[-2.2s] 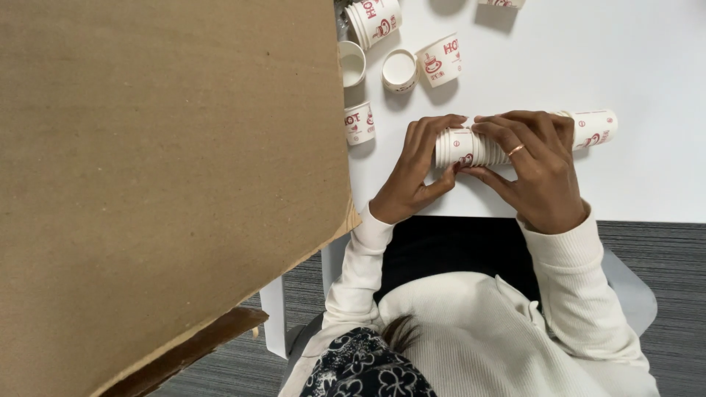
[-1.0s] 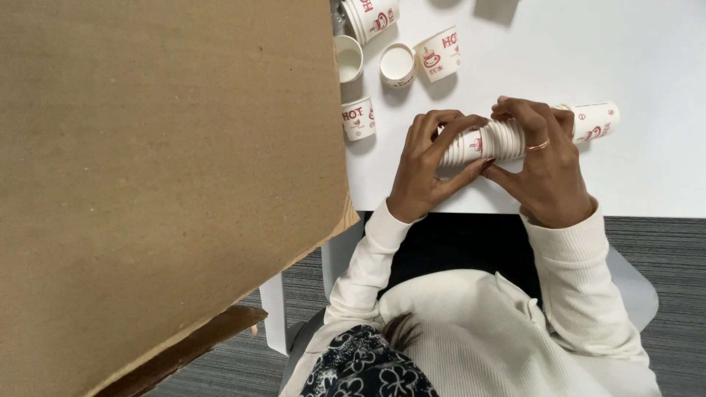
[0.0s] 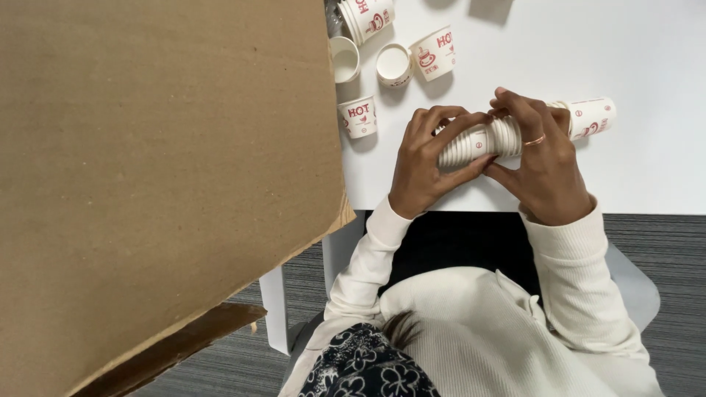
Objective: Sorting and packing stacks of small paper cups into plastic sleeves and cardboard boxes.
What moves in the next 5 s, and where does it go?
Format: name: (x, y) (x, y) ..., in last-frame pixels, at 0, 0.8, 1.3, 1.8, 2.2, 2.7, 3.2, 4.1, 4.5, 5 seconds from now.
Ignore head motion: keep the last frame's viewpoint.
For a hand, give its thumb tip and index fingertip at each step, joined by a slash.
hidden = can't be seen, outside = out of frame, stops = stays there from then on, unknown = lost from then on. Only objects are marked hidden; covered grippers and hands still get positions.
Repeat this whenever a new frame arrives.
long stack of paper cups: (521, 133) (514, 142) (507, 144) (509, 144) (511, 146) (512, 145) stops
left hand: (488, 159)/(480, 118) (482, 166)/(484, 124) (467, 170)/(471, 128) (478, 168)/(481, 122) (493, 168)/(485, 128) (487, 160)/(497, 125) (500, 166)/(500, 126) (503, 162)/(510, 122) (489, 161)/(505, 121) (509, 166)/(509, 131)
right hand: (475, 164)/(503, 94) (485, 173)/(503, 119) (489, 168)/(508, 129) (486, 167)/(506, 129) (488, 169)/(507, 132) (493, 168)/(515, 127) (498, 164)/(519, 128) (506, 165)/(526, 125) (503, 166)/(528, 127) (502, 164)/(521, 126)

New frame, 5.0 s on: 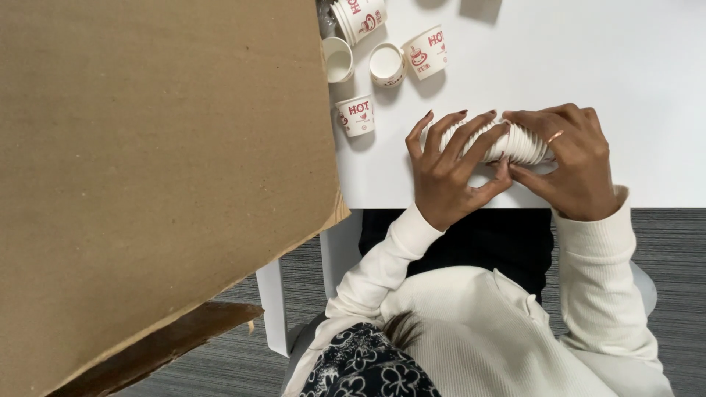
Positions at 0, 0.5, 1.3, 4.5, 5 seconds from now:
long stack of paper cups: (512, 141) (507, 141) (508, 140) (546, 143) (546, 143)
clear printed plastic sleeve: hidden hidden hidden outside (685, 256)
left hand: (505, 162)/(504, 127) (488, 162)/(495, 124) (497, 162)/(497, 126) (685, 151)/(681, 131) (582, 176)/(572, 171)
right hand: (497, 161)/(516, 122) (498, 162)/(524, 111) (497, 164)/(534, 95) unknown

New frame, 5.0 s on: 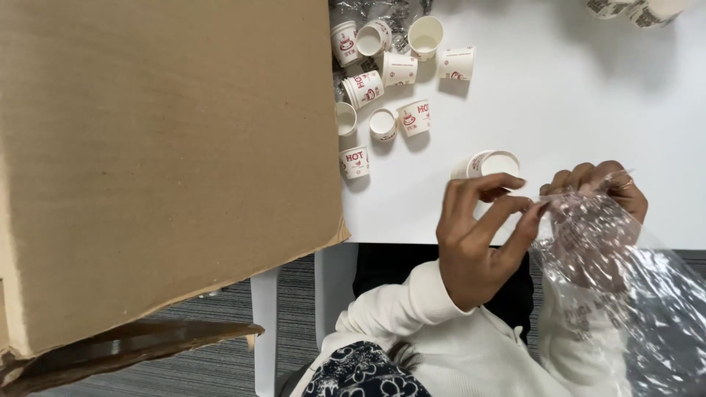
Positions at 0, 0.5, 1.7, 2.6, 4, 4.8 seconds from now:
long stack of paper cups: (485, 169) (485, 169) (499, 169) (521, 135) (511, 144) (504, 116)
clear printed plastic sleeve: (623, 276) (598, 192) (517, 165) (523, 138) (511, 143) (505, 114)
left hand: (533, 205)/(524, 202) (471, 160)/(463, 158) (483, 192)/(480, 145) (479, 217)/(494, 174) (520, 208)/(525, 177) (488, 182)/(500, 161)
right hand: (583, 195)/(586, 191) (567, 180)/(558, 178) (487, 186)/(507, 166) (529, 183)/(542, 178) (530, 191)/(539, 197) (512, 141)/(511, 115)

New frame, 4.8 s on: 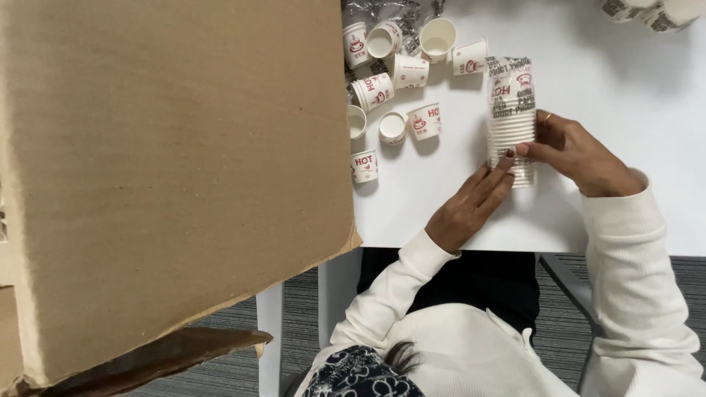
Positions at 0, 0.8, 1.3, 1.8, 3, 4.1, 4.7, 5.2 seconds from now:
long stack of paper cups: (512, 125) outside outside stops
clear printed plastic sleeve: (512, 121) outside outside stops
wrapped stack of cups: (625, 9) (625, 9) (625, 9) (625, 9) (625, 9) outside outside outside
wrapped stack of cups: (673, 13) (673, 13) (673, 13) (673, 13) (673, 13) (673, 13) (673, 13) outside
left hand: (495, 190)/(508, 169) (487, 187)/(495, 173) (490, 190)/(497, 178) (488, 188)/(494, 173) (486, 200)/(491, 191) stops
right hand: (520, 149)/(518, 122) outside outside (458, 8)/outside outside outside unknown

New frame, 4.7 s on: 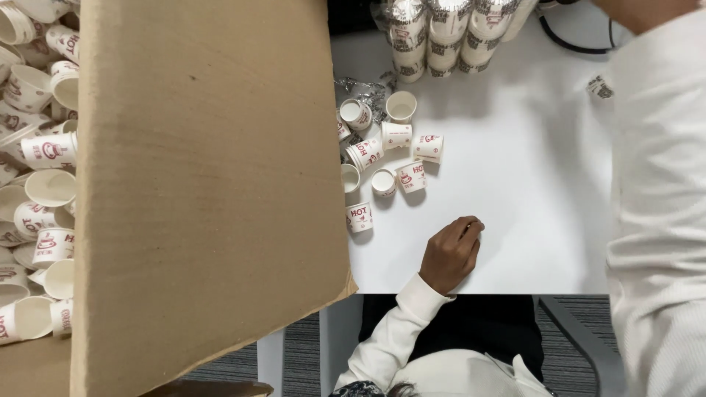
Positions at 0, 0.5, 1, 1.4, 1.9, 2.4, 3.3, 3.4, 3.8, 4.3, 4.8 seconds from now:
wrapped stack of cups: (536, 23) (522, 18) hidden hidden hidden hidden hidden hidden hidden hidden hidden
wrapped stack of cups: (601, 86) (580, 39) (518, 39) (505, 59) stops
white paper cup with red print: (427, 148) (427, 148) (427, 148) (419, 149) (455, 238) (456, 237) hidden hidden hidden hidden hidden
white paper cup with red print: (359, 217) (359, 217) (359, 217) (359, 217) (350, 213) (397, 240) (449, 236) (448, 234) (444, 233) stops
white paper cup with red print: (410, 176) (410, 176) (410, 176) (410, 176) (410, 176) (410, 176) (408, 180) (415, 185) (460, 229) (411, 153) (431, 167)
left hand: (474, 235)/(478, 227) (476, 234)/(479, 225) (476, 235)/(479, 225) (472, 233)/(476, 221) (355, 225)/(340, 210) (381, 241)/(382, 240) (406, 193)/(409, 158) (415, 200)/(412, 163) (430, 248)/(421, 230) (471, 258)/(437, 202) (451, 251)/(440, 218)

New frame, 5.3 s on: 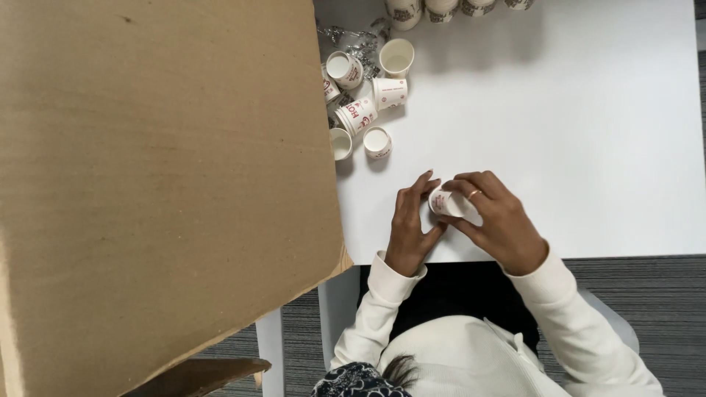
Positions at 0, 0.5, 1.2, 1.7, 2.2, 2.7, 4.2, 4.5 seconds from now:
white paper cup with red print: (377, 142) (377, 142) (444, 188) (443, 196) (444, 197) hidden hidden hidden
white paper cup with red print: (396, 56) (396, 56) (396, 56) (396, 56) (445, 79) (443, 199) (438, 195) (438, 195)
short stack of paper cups: (389, 93) (389, 93) (389, 93) (389, 93) (389, 93) (389, 93) (415, 149) (455, 177)
left hand: (447, 221)/(433, 173) (453, 216)/(435, 188) (449, 212)/(431, 180) (448, 214)/(435, 182) (449, 214)/(437, 180) (447, 216)/(436, 180) (428, 167)/(393, 127) (432, 172)/(396, 125)
right hand: (444, 217)/(452, 184) (397, 174)/(395, 136) (445, 201)/(445, 171) (451, 189)/(446, 172) (432, 89)/(444, 73) (445, 218)/(431, 191) (422, 159)/(420, 123) (456, 185)/(457, 148)

